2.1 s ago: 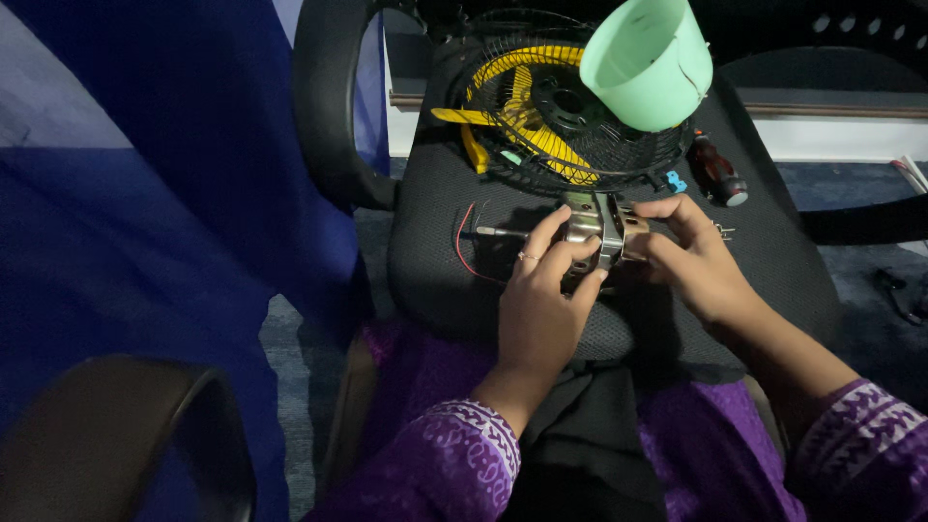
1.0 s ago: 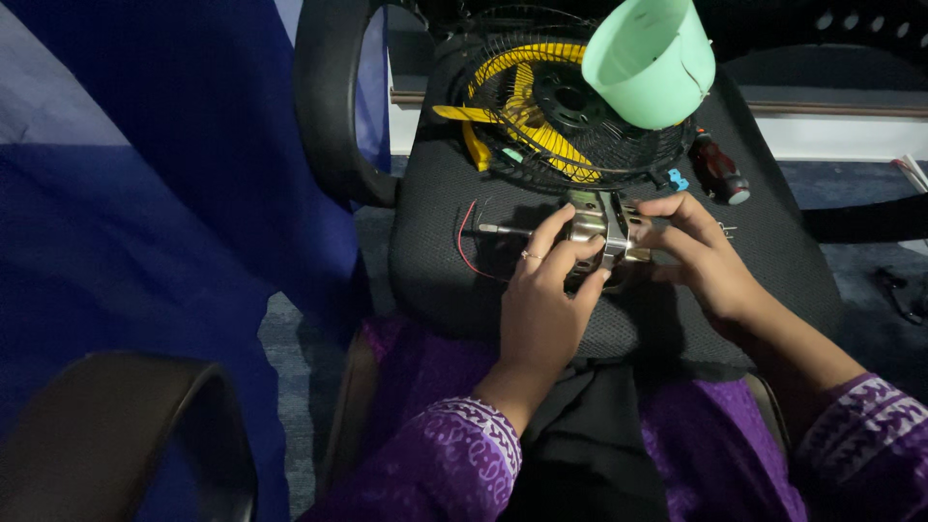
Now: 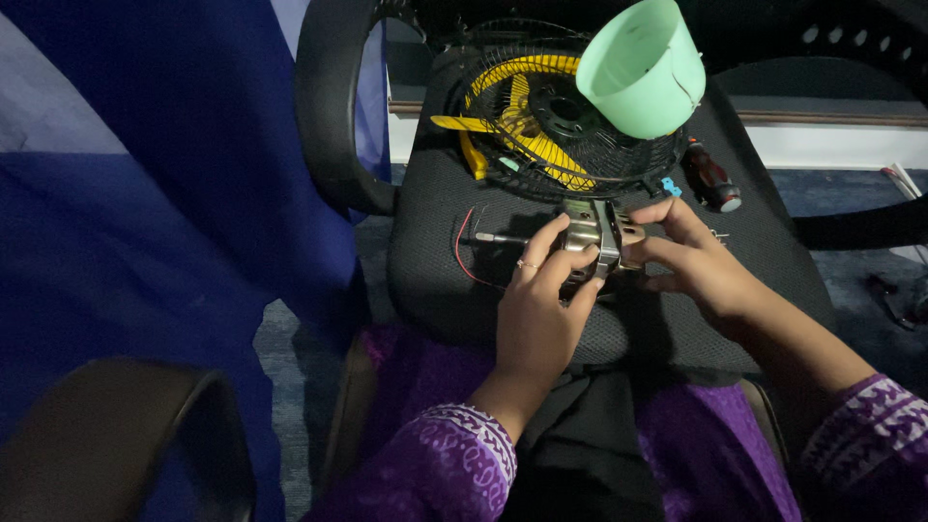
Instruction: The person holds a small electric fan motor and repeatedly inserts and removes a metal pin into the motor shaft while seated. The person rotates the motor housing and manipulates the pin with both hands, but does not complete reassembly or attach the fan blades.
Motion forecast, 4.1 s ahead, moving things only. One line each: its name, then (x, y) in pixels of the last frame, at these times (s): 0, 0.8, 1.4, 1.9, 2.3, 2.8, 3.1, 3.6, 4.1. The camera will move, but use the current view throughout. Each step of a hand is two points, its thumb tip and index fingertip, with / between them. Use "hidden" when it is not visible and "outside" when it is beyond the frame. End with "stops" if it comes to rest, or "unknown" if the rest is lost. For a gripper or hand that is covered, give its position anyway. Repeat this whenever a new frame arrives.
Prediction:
left hand: (601, 283)/(592, 252) (601, 285)/(595, 253) (601, 284)/(595, 253) (602, 283)/(596, 251) (604, 286)/(598, 251) (602, 282)/(597, 246) (602, 285)/(595, 251) (612, 292)/(593, 255) (596, 225)/(574, 208)
right hand: (637, 248)/(636, 225) (642, 248)/(641, 222) (643, 243)/(642, 219) (644, 244)/(643, 218) (640, 238)/(643, 217) (641, 232)/(643, 214) (643, 240)/(644, 221) (637, 242)/(642, 220) (642, 241)/(633, 203)

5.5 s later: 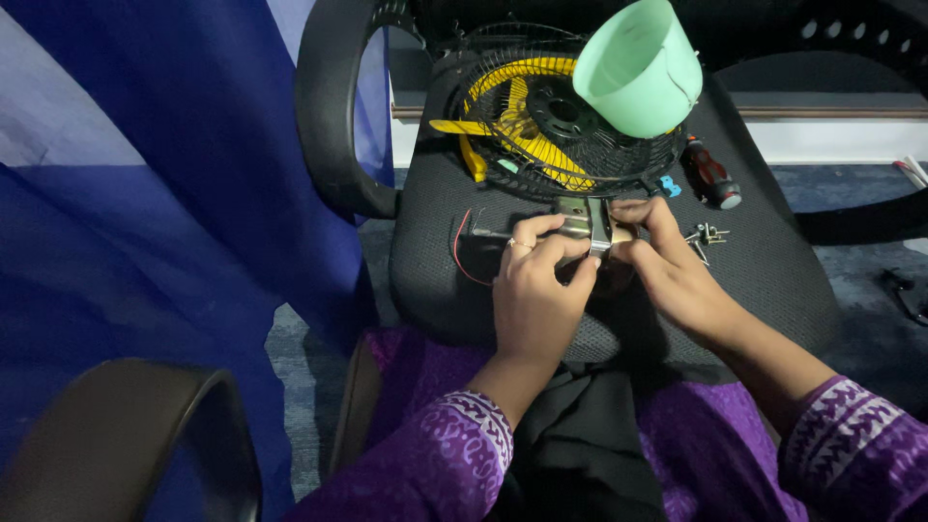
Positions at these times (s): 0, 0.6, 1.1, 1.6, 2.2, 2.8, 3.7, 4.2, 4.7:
metal electric fan motor: (596, 241) (600, 242) (598, 249) (614, 222) (593, 234) (598, 241) (597, 249) stops
left hand: (594, 261)/(584, 251) (599, 269)/(584, 259) (608, 226)/(552, 214) (617, 254)/(574, 181) (608, 256)/(570, 225) (617, 267)/(584, 243) (615, 280)/(578, 250) stops
right hand: (624, 248)/(616, 221) (628, 254)/(621, 222) (644, 235)/(618, 232) (651, 232)/(646, 200) (633, 241)/(628, 200) (633, 249)/(621, 206) (725, 238)/(729, 229) (715, 242)/(721, 237) (734, 243)/(731, 243)

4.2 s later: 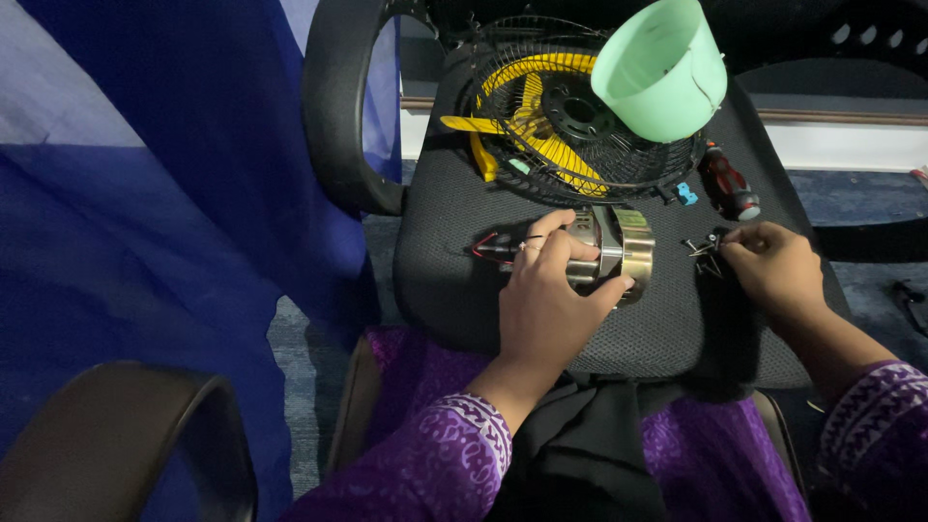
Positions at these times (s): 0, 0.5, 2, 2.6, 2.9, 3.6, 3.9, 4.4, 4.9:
small metal screw pin: (722, 239) (733, 246) (640, 240) (629, 242) (634, 245) hidden hidden hidden hidden
left hand: (625, 284)/(587, 254) (620, 286)/(583, 255) (627, 267)/(591, 241) (626, 268)/(587, 240) (628, 270)/(588, 241) (628, 271)/(591, 242) (630, 270)/(592, 240) stops
right hand: (725, 248)/(731, 244) (745, 251)/(742, 249) (649, 247)/(642, 234) (641, 252)/(635, 234) (638, 251)/(651, 224) (645, 244)/(627, 222) (656, 230)/(632, 216) (648, 237)/(633, 219) (649, 239)/(635, 218)

